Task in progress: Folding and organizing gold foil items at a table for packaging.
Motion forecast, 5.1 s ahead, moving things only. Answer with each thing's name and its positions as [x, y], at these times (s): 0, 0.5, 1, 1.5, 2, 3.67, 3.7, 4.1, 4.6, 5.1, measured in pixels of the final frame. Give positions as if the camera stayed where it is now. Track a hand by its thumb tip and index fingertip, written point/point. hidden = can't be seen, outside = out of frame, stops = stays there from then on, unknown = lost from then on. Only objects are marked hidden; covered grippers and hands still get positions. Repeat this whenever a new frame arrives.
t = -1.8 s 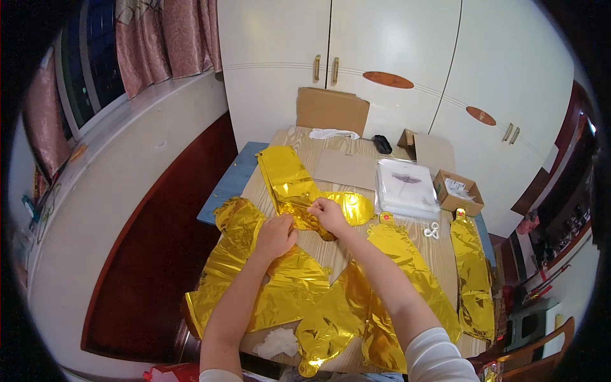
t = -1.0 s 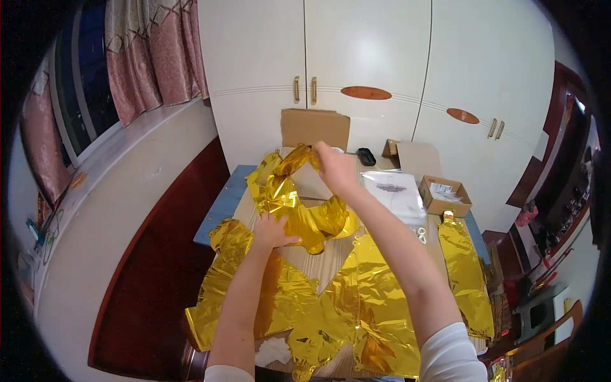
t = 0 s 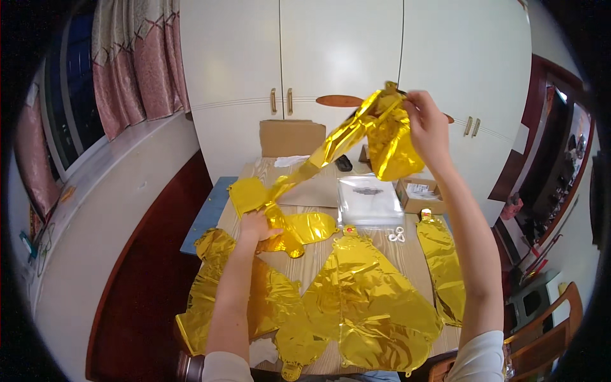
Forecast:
small gold foil balloon piece: [377, 124] [466, 201] [451, 240] [387, 321] [366, 295] [375, 319] [375, 318] [378, 318] [386, 317] [382, 323]
left hand: [281, 233]/[265, 218] [271, 214]/[262, 204] [306, 238]/[306, 254] [358, 281]/[369, 278] [344, 272]/[331, 246] unknown
right hand: [407, 103]/[406, 94] [507, 188]/[507, 185] [490, 223]/[489, 212] [401, 371]/[391, 373] [374, 373]/[363, 366] [392, 292]/[396, 274] [391, 291]/[397, 273] [388, 291]/[395, 275] [400, 305]/[397, 293] [386, 306]/[380, 289]

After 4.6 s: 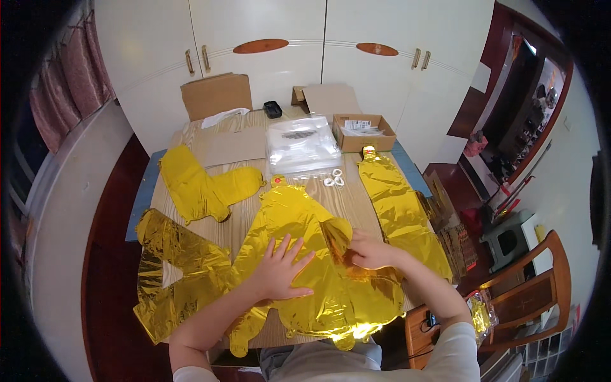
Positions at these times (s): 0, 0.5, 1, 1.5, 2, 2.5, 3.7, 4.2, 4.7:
small gold foil balloon piece: [332, 275] [329, 282] [330, 282] [331, 286] [328, 293] [328, 292] [318, 298] stops
left hand: [311, 293]/[312, 252] [310, 293]/[298, 257] [308, 290]/[300, 250] [319, 261]/[324, 246] [316, 264]/[320, 240] [316, 262]/[323, 239] [318, 265]/[325, 238] stops
right hand: [348, 259]/[341, 245] [330, 262]/[321, 243] [328, 268]/[315, 226] [329, 271]/[313, 224] [331, 283]/[317, 241] [365, 340]/[362, 316] [334, 347]/[333, 333] [344, 319]/[343, 297] [339, 323]/[338, 298]

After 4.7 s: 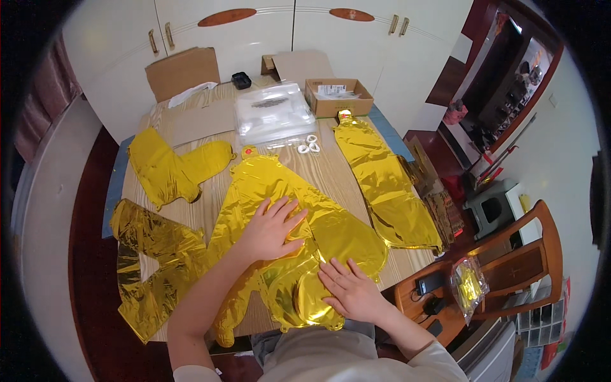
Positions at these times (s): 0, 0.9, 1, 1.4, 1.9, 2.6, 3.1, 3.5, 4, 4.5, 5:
large gold foil balloon with red valve: [282, 232] [282, 232] [282, 232] [282, 232] [282, 232] [272, 234] [266, 227] [265, 227] [268, 228] [276, 225] [280, 223]
left hand: [300, 242]/[303, 209] [308, 272]/[320, 251] [308, 278]/[321, 251] [305, 287]/[322, 251] unknown
right hand: [327, 300]/[323, 273] [324, 304]/[321, 269] [325, 304]/[321, 271] [341, 321]/[329, 292] [347, 310]/[338, 307] [327, 239]/[315, 225] [307, 220]/[296, 202] [300, 220]/[289, 201] [301, 221]/[292, 195] [305, 219]/[296, 194] [342, 235]/[346, 198]

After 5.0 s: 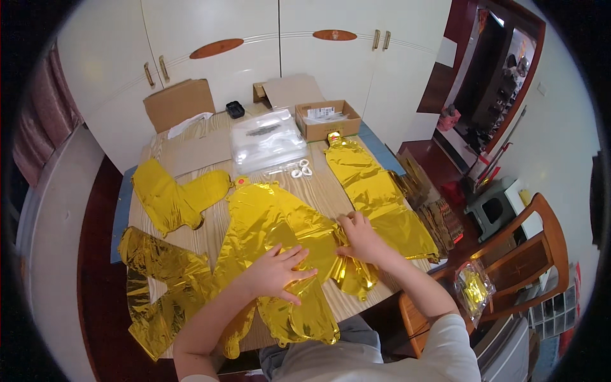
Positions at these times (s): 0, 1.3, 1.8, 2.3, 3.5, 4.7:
small gold foil balloon piece: [302, 298] [301, 313] hidden hidden hidden hidden
large gold foil balloon with red valve: [275, 244] [266, 254] [271, 258] stops
left hand: [300, 304]/[315, 270] [290, 249]/[278, 254] [281, 259]/[270, 256] [277, 262]/[267, 259] [279, 256]/[265, 253] [294, 215]/[292, 204]
right hand: [338, 252]/[340, 217] [288, 290]/[284, 264] [330, 273]/[314, 265] [325, 279]/[316, 269] [328, 285]/[317, 279] [329, 287]/[319, 279]

